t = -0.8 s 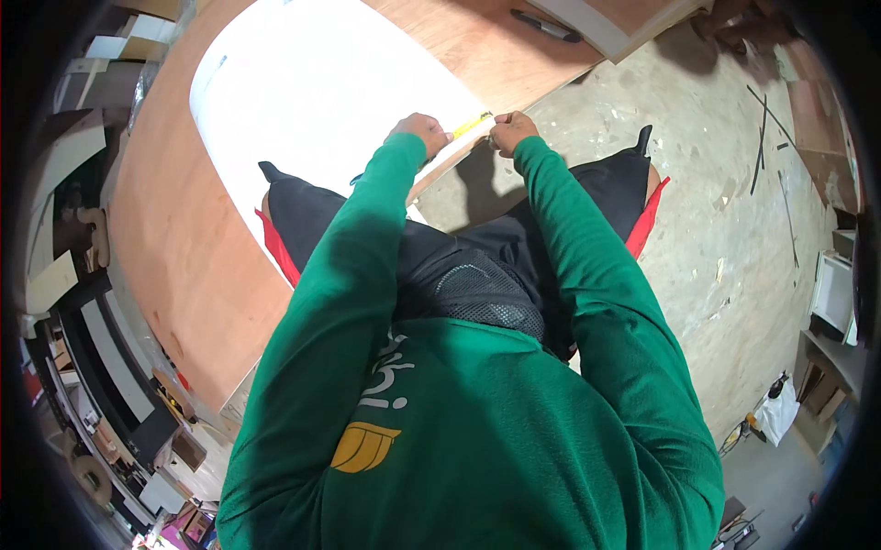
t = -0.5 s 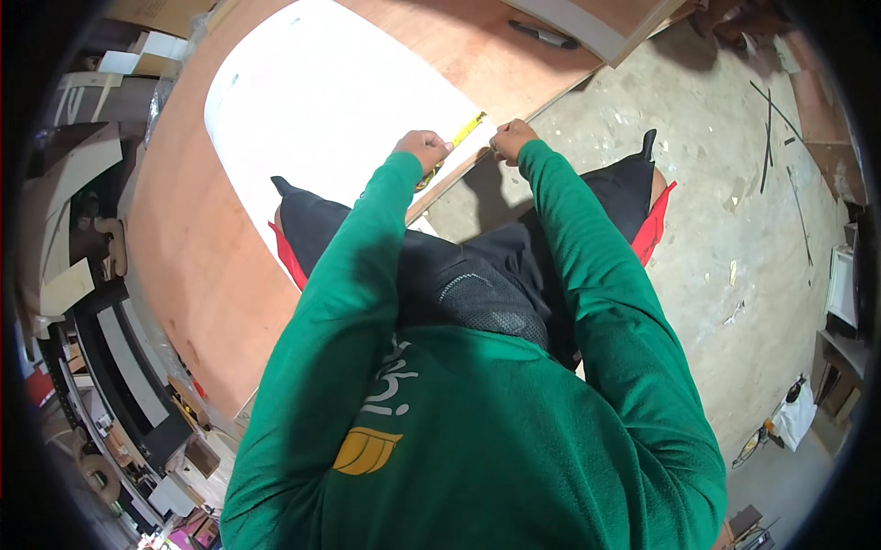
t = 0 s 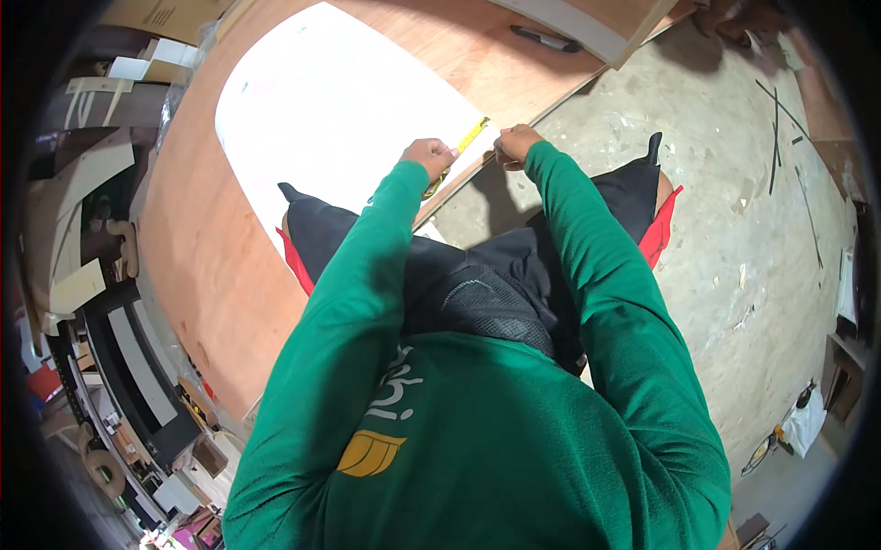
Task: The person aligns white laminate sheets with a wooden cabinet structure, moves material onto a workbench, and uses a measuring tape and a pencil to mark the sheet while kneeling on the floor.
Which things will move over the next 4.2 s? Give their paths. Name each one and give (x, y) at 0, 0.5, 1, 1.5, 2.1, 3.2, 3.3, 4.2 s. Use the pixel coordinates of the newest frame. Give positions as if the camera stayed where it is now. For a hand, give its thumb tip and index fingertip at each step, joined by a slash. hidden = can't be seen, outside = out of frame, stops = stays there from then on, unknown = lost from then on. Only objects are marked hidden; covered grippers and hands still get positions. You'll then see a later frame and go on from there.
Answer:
yellow measuring tape: (460, 147) (457, 168) (475, 154) (476, 148) (448, 155) (482, 156) (486, 155) (491, 151)
left hand: (457, 155)/(448, 163) (465, 166)/(453, 168) (465, 160)/(449, 162) (467, 154)/(452, 158) (454, 152)/(446, 163) (474, 168)/(461, 173) (474, 165)/(462, 167) (479, 159)/(463, 161)
right hand: (495, 144)/(494, 145) (500, 144)/(495, 142) (507, 141)/(506, 141) (504, 144)/(515, 139) (487, 138)/(503, 134) (517, 142)/(519, 136) (523, 144)/(521, 137) (517, 136)/(516, 134)

